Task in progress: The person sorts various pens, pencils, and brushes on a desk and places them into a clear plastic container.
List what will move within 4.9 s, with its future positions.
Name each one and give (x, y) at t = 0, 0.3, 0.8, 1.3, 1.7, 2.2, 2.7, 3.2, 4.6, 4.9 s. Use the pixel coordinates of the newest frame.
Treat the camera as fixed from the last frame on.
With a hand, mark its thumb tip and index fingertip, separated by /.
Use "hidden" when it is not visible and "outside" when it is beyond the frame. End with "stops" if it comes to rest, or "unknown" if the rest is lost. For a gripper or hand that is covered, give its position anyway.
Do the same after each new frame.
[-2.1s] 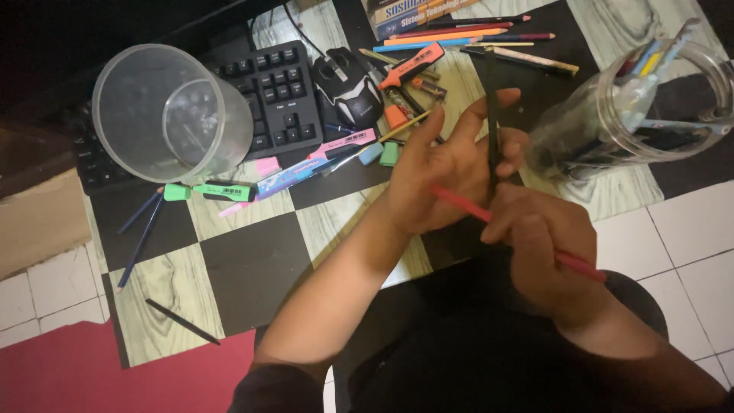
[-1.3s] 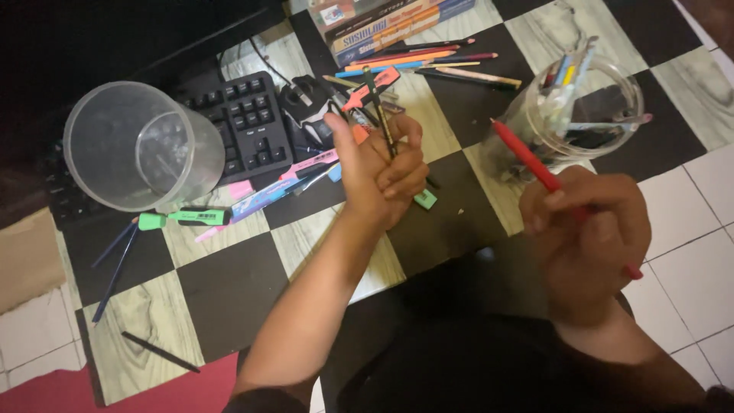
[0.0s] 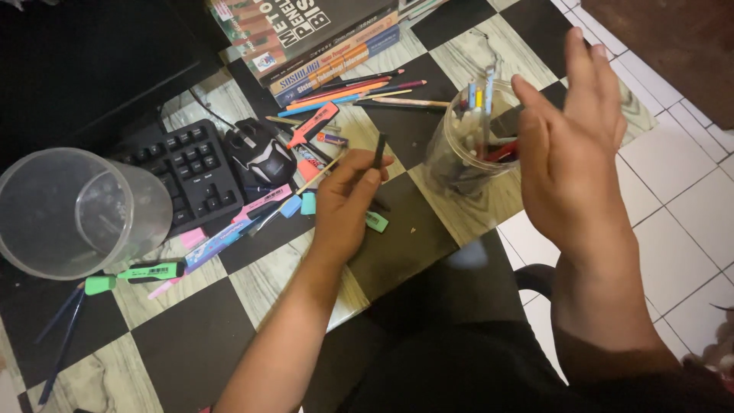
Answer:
black pencil: (377, 161) (380, 159) (382, 158) (419, 193) (617, 107) hidden hidden hidden hidden hidden
slim black pen: hidden hidden hidden (327, 167) (327, 167) (327, 167) (327, 167) (329, 189) (368, 168) (367, 167)
green highlighter: (373, 220) (373, 220) (373, 220) (373, 220) (373, 220) (373, 220) (350, 220) (341, 230) (350, 229) (350, 229)
left hand: (376, 173)/(387, 164) (379, 175)/(389, 161) (381, 177)/(389, 162) (406, 202)/(410, 187) (420, 210)/(430, 198) (393, 192)/(402, 182) (254, 218)/(297, 220) (306, 252)/(312, 251) (324, 174)/(331, 158) (327, 169)/(331, 159)
right hand: (531, 115)/(515, 87) (523, 107)/(506, 86) (519, 109)/(503, 145) (431, 203)/(435, 167) (698, 119)/(673, 98) (529, 132)/(533, 115) (357, 237)/(358, 215) (352, 235)/(354, 220) (391, 194)/(391, 180) (392, 194)/(391, 181)

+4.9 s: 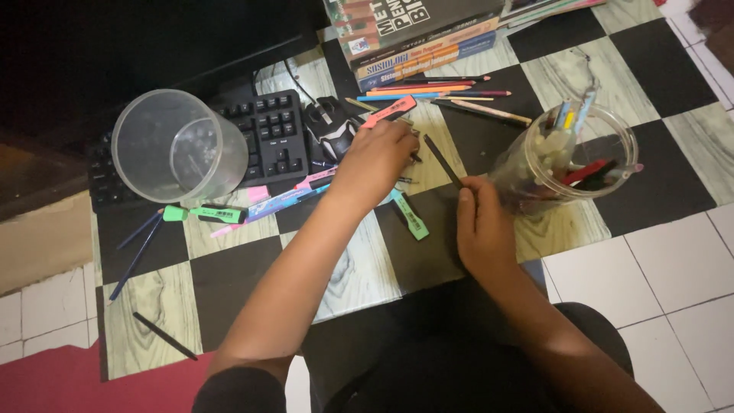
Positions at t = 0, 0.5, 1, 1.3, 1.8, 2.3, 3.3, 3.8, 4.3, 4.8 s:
slim black pen: (445, 163) (446, 164) (452, 160) (455, 156) (441, 161) (409, 185) (470, 191) (728, 235) outside (664, 189)
bunch of black and white pens: hidden hidden hidden (359, 87) (373, 130) (387, 148) (433, 141) (574, 94) (623, 110) (649, 157)
wooden-handled paintbrush: hidden hidden hidden hidden (376, 176) (387, 204) hidden hidden (458, 212) (458, 212)
left hand: (407, 156)/(412, 147) (413, 168)/(417, 157) (419, 144)/(424, 126) (359, 82)/(354, 61) (350, 106)/(354, 91) (373, 129)/(386, 118) (447, 168)/(452, 146) (581, 105)/(594, 73) (618, 125)/(635, 94) (616, 178)/(620, 153)
right hand: (465, 194)/(466, 181) (467, 193)/(466, 184) (470, 192)/(468, 182) (470, 192)/(469, 174) (463, 190)/(457, 179) (407, 194)/(405, 191) (455, 207)/(440, 219) (657, 228)/(638, 227) outside outside/(732, 185)

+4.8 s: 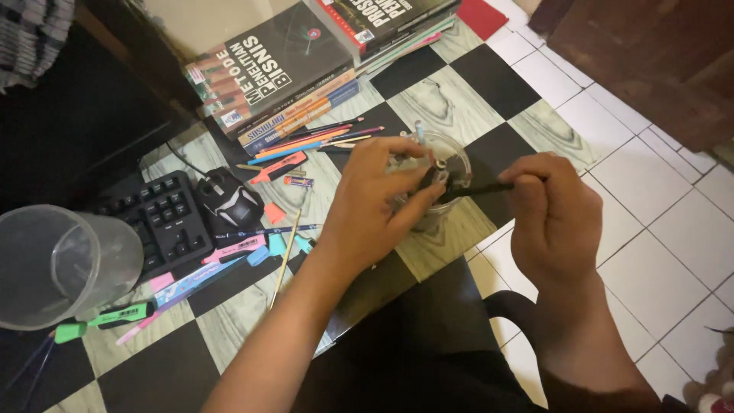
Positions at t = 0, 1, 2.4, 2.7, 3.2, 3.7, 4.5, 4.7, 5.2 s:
slim black pen: (479, 189) (426, 185) hidden hidden hidden (414, 133) (447, 178) (443, 186) (499, 164)
left hand: (437, 192)/(433, 172) (424, 203)/(428, 179) (392, 187)/(388, 154) (380, 201)/(374, 195) (375, 192)/(379, 189) (422, 146)/(425, 112) (428, 201)/(429, 179) (427, 204)/(427, 175) (431, 180)/(424, 140)
right hand: (531, 173)/(516, 175) (438, 192)/(433, 165) (483, 182)/(478, 144) (495, 185)/(488, 160) (419, 191)/(426, 180) (457, 175)/(463, 161) (458, 194)/(448, 159) (456, 189)/(448, 170) (581, 175)/(564, 178)

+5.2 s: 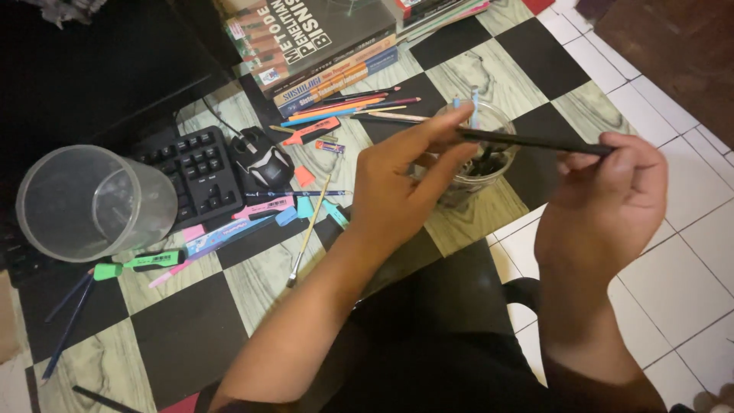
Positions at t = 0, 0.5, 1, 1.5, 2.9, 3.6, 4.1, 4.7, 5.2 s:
clear plastic jar of pens: (470, 155) (470, 155) (470, 155) (470, 155) (463, 186) (411, 184) (398, 182) stops
long dark green pencil: hidden hidden hidden hidden (378, 122) (378, 122) (360, 115) (350, 114) (366, 56)
pale wooden pencil: (399, 116) (399, 116) (399, 116) (399, 116) (399, 116) (399, 116) (366, 110) (365, 108) (392, 56)
left hand: (467, 152)/(464, 108) (462, 125)/(467, 93) (490, 173)/(486, 157) (469, 179)/(469, 158) (469, 224)/(432, 152) (424, 236)/(368, 151) (333, 197)/(295, 148) (316, 128)/(307, 99) (302, 125)/(294, 101)
right hand: (627, 159)/(607, 161) (562, 146)/(546, 138) (551, 150)/(540, 146) (532, 157)/(526, 148) (501, 205)/(491, 200) (469, 158)/(441, 144) (380, 124)/(376, 99) (379, 117)/(378, 108) (391, 72)/(390, 63)

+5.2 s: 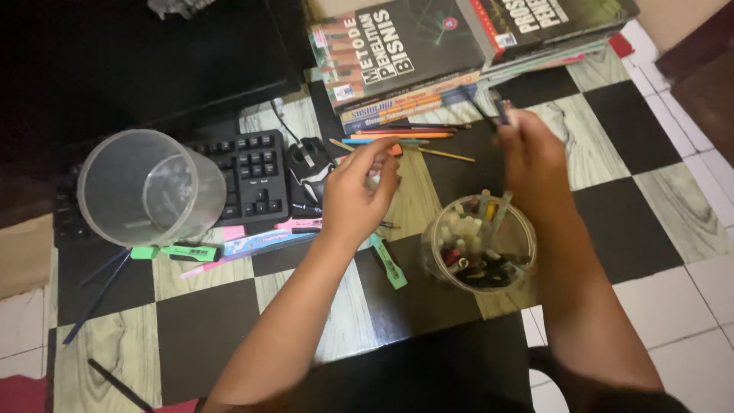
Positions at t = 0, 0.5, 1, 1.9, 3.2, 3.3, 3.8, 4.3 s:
long dark green pencil: (479, 109) (522, 182) (484, 224) (658, 243) (526, 264) stops
short dark blue pencil: (502, 112) (565, 182) (654, 203) hidden hidden (629, 219) (574, 247) (518, 219)
pale wooden pencil: (509, 117) (595, 193) (673, 228) hidden hidden hidden (570, 304) (626, 247)
left hand: (394, 163)/(393, 139) (541, 203)/(551, 185) (466, 198)/(480, 179) (400, 189)/(427, 207) (418, 191)/(446, 211) (419, 194)/(446, 213) (574, 284)/(582, 261) (511, 241)/(540, 220)
right hand: (499, 129)/(500, 119) (571, 212)/(544, 198) (630, 240)/(607, 228) outside (553, 227)/(545, 228) (584, 240)/(595, 269) (573, 282)/(528, 305) (627, 260)/(648, 241)

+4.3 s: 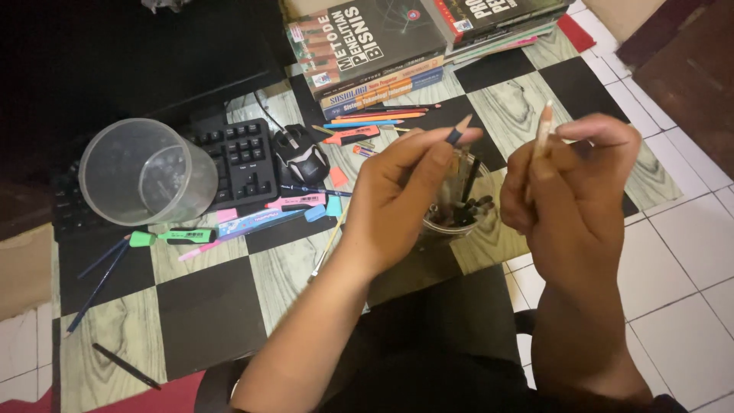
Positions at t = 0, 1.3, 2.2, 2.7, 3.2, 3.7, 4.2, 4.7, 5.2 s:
clear plastic jar of pens: (454, 197) (454, 197) (454, 197) (454, 197) (454, 197) (454, 197) (454, 197) (454, 197) (439, 196)
short dark blue pencil: (454, 135) (459, 171) (464, 169) (460, 174) (450, 182) hidden hidden hidden hidden
pale wooden pencil: (540, 149) (562, 210) (555, 225) (567, 220) (554, 175) (503, 179) (483, 172) hidden hidden
left hand: (448, 151)/(473, 137) (457, 181)/(463, 175) (455, 175)/(476, 181) (447, 177)/(476, 187) (441, 191)/(456, 154) (447, 182)/(469, 147) (473, 182)/(476, 166) (459, 187)/(476, 171) (416, 224)/(400, 178)
right hand: (544, 161)/(558, 143) (530, 174)/(553, 170) (530, 193)/(552, 185) (548, 176)/(568, 169) (559, 164)/(570, 156) (507, 169)/(496, 170) (490, 178)/(496, 168) (511, 179)/(495, 170) (455, 243)/(486, 155)

